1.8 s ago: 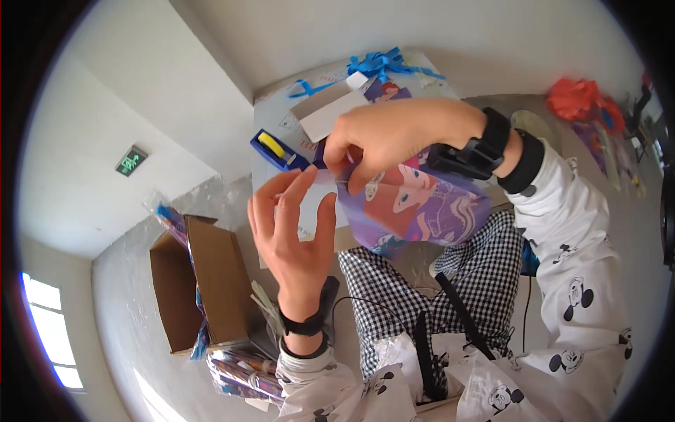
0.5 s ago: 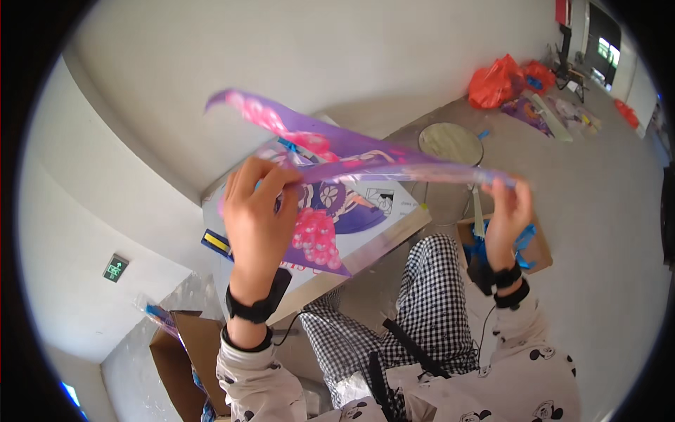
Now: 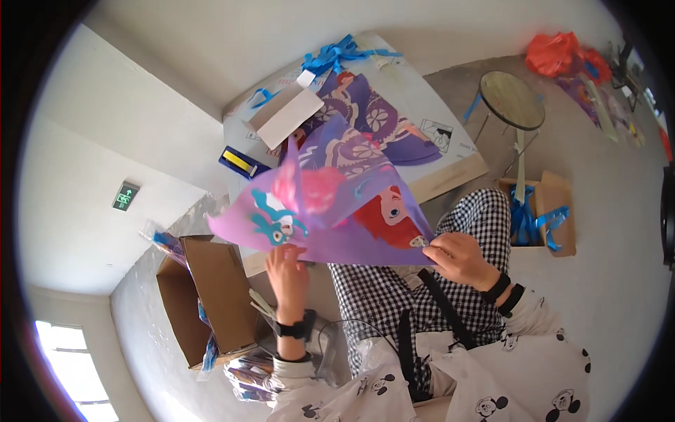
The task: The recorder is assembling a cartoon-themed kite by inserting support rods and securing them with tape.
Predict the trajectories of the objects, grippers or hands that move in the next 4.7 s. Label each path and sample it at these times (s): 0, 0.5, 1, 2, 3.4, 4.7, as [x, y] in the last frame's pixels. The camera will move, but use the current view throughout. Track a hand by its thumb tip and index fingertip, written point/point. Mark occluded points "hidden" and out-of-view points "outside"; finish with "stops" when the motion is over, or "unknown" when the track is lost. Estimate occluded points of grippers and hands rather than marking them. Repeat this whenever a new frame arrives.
purple princess kite sheet: [332, 200] [345, 195] [383, 164] [381, 181] [377, 174] [372, 143]
piece of clear tape: hidden hidden [409, 268] [422, 259] [427, 256] hidden
left hand: [299, 261]/[300, 249] [416, 159]/[390, 132] [395, 270]/[401, 272] [414, 259]/[419, 259] [429, 260]/[429, 262] [433, 251]/[436, 251]
right hand: [433, 259]/[430, 252] [422, 270]/[415, 263] [427, 257]/[421, 244] [434, 270]/[423, 265] [427, 245]/[428, 220] [269, 170]/[277, 172]

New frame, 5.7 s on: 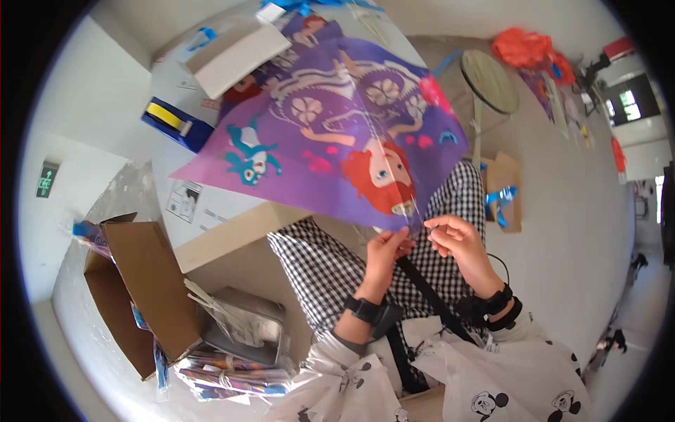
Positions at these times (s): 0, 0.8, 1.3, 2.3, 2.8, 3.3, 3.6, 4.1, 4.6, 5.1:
purple princess kite sheet: [353, 132] [355, 139] [355, 141] [343, 143] [348, 145] [348, 143] [338, 140] [468, 130] [511, 142] [365, 132]
piece of clear tape: [419, 224] [414, 233] [414, 234] [409, 239] [411, 239] [419, 224] hidden hidden hidden hidden
left hand: [403, 229]/[408, 234] [401, 233]/[406, 239] [402, 234]/[408, 241] [401, 226]/[402, 240] [406, 231]/[404, 247] [399, 226]/[404, 238] [401, 240]/[400, 245] [500, 248]/[488, 195] [460, 216]/[483, 176] [272, 121]/[270, 121]
right hand: [432, 232]/[424, 227] [422, 235]/[434, 225] [422, 234]/[435, 227] [428, 248]/[422, 251] [420, 244]/[414, 250] [419, 237]/[419, 247] [422, 223]/[417, 215] [590, 220]/[581, 196] [627, 253]/[610, 223] [429, 98]/[413, 74]

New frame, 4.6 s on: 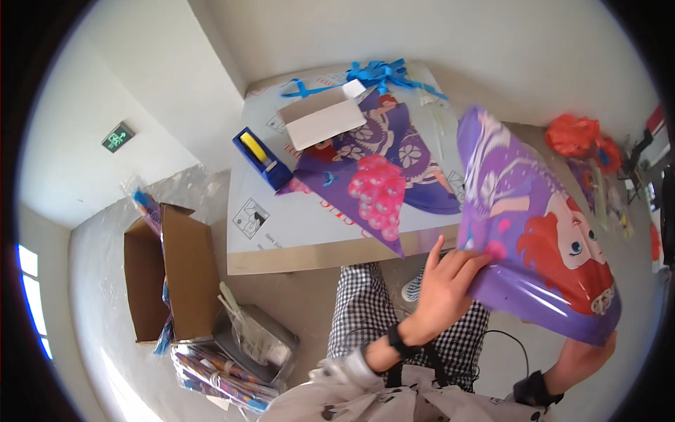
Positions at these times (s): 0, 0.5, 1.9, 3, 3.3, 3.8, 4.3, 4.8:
purple princess kite sheet: [527, 232] [413, 210] [388, 226] stops
small white cardboard box: [322, 118] [322, 118] [322, 118] [322, 140] stops
left hand: [466, 284]/[487, 255] [349, 183]/[347, 182] [273, 157]/[272, 153] [325, 125]/[328, 122] stops
right hand: [619, 334]/[608, 308] [470, 188]/[461, 167] [463, 140]/[466, 143] [455, 259]/[457, 265] stops

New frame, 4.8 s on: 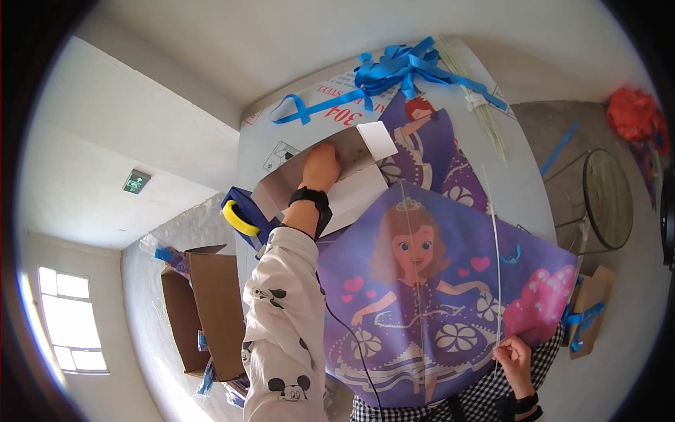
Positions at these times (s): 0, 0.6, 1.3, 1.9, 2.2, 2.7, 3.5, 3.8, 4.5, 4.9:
small white cardboard box: [329, 179] [333, 183] [328, 176] [326, 152] [324, 147] [325, 149] [312, 165] stops
thin white support rod: [498, 264] [497, 265] [496, 267] [501, 268] [503, 266] [507, 266] [498, 355] [482, 391] outside outside
thin white support rod: [498, 258] [497, 259] [496, 261] [500, 263] [504, 261] [507, 260] [492, 326] [484, 371] outside [581, 410]
left hand: [334, 159]/[335, 157] [341, 161]/[343, 161] [341, 154]/[340, 152] [330, 132]/[332, 131] [310, 120]/[310, 122] [295, 123]/[296, 126] outside outside outside outside
right hand: [496, 347]/[498, 351] [496, 348]/[498, 352] [495, 349]/[498, 352] [497, 347]/[499, 351] [499, 347]/[500, 351] [500, 347]/[502, 351] outside outside outside outside

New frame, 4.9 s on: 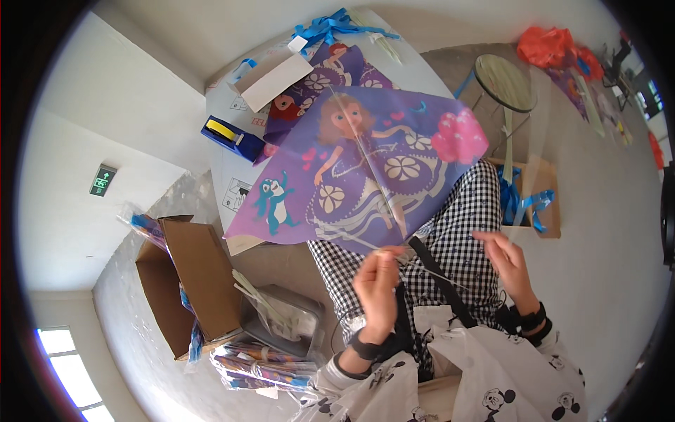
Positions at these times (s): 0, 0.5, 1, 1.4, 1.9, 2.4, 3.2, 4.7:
thin white support rod: [406, 258] [390, 202] [407, 259] [410, 263] [412, 263] [414, 264] [404, 257] [387, 258]
thin white support rod: [533, 158] [348, 128] [351, 138] [352, 159] [352, 174] [355, 178] [334, 208] [386, 256]
left hand: [385, 250]/[401, 252] [414, 247]/[422, 233] [383, 253]/[396, 238] [388, 256]/[401, 243] [392, 255]/[406, 249] [393, 258]/[407, 254] [412, 268]/[411, 265] [310, 243]/[314, 227]
right hand: [487, 244]/[475, 239] [412, 221]/[406, 224] [442, 268]/[438, 271] [443, 273]/[439, 275] [445, 274]/[442, 277] [447, 274]/[443, 277] [433, 268]/[434, 267] [464, 276]/[462, 280]

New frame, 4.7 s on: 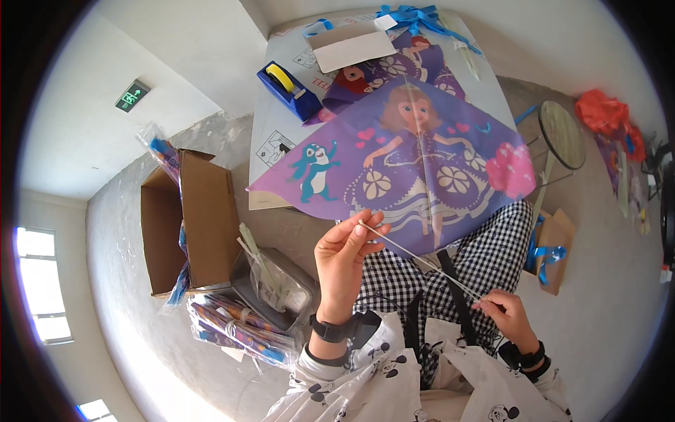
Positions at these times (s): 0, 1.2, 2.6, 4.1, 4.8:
thin white support rod: [424, 264] [438, 264] [458, 170] [482, 97] [482, 97]
thin white support rod: [424, 262] [440, 259] [462, 154] [465, 118] [471, 121]
left hand: [358, 226]/[366, 210] [373, 220]/[381, 206] [414, 112]/[418, 112] [417, 156]/[420, 133] [439, 132]/[443, 110]
right hand: [482, 303]/[478, 305] [493, 302]/[489, 305] [511, 211]/[506, 219] [501, 132]/[501, 132] [499, 132]/[500, 128]

